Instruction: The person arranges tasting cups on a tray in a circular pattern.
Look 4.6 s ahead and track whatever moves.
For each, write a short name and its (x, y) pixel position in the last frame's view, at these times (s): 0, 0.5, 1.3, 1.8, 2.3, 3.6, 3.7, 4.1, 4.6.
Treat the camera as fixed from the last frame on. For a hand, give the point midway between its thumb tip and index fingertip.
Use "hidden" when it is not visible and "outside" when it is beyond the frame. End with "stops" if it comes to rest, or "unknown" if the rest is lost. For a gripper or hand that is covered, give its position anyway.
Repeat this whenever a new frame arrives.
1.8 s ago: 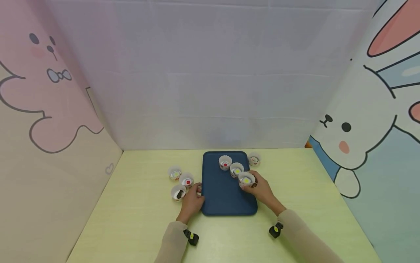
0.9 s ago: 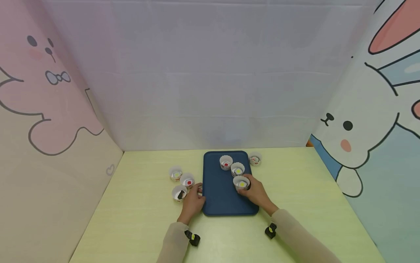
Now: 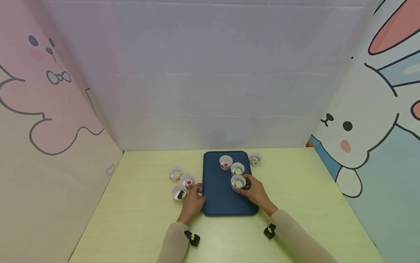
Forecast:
right hand: (239, 184) (239, 184) (242, 176) (247, 170) (252, 166) (265, 150) (264, 150) (262, 150) (260, 153)

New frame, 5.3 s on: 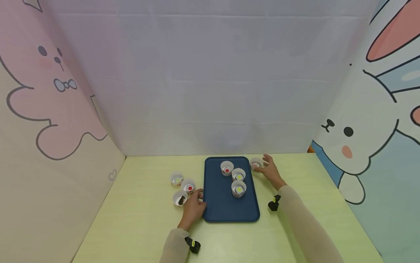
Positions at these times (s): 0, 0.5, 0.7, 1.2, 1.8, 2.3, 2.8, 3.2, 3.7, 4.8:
white paper cup with pale pink sample: (257, 164) (256, 164) (256, 165) (257, 165) (257, 166) (257, 167) (260, 166) (263, 166) (265, 165) (258, 160)

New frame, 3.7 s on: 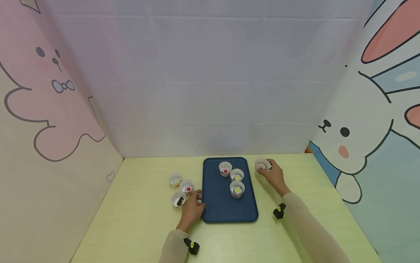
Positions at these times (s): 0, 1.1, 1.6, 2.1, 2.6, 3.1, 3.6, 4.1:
white paper cup with pale pink sample: (263, 165) (256, 161) (248, 162) (243, 170) (240, 176) (238, 184) (234, 194) (233, 203)
right hand: (261, 165) (253, 161) (246, 164) (240, 170) (237, 176) (235, 184) (231, 195) (230, 203)

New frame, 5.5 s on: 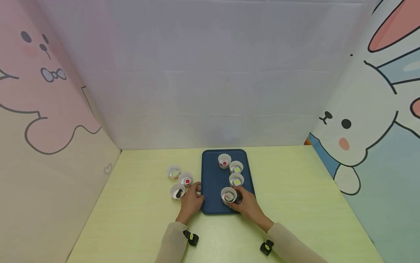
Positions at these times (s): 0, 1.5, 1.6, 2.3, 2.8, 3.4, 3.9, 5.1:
right hand: (229, 197) (233, 194) (234, 194) (244, 189) (250, 185) (253, 187) stops

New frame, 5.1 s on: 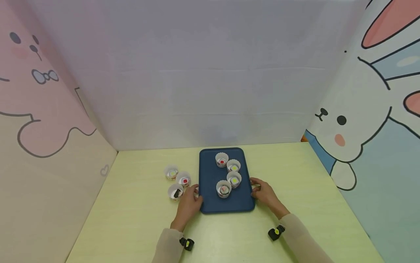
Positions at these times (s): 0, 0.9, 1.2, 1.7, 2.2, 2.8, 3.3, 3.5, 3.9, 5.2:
white paper cup with dark sample: (175, 191) (175, 191) (175, 191) (175, 192) (175, 192) (174, 192) (173, 194) (172, 194) (172, 192) (196, 181)
left hand: (199, 190) (189, 183) (180, 184) (177, 188) (177, 189) (176, 193) (174, 194) (173, 194) (173, 192) (197, 181)

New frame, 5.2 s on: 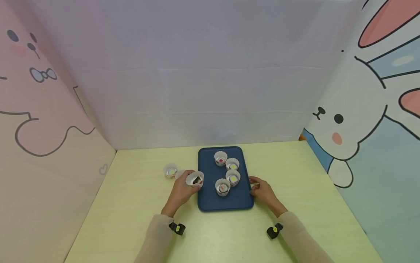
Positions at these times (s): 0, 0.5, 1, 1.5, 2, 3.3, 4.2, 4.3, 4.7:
white paper cup with dark sample: (195, 180) (202, 176) (207, 176) (209, 178) stops
left hand: (197, 180) (204, 176) (208, 176) (209, 177) (210, 177) (206, 178) (197, 175) (195, 176) (187, 175)

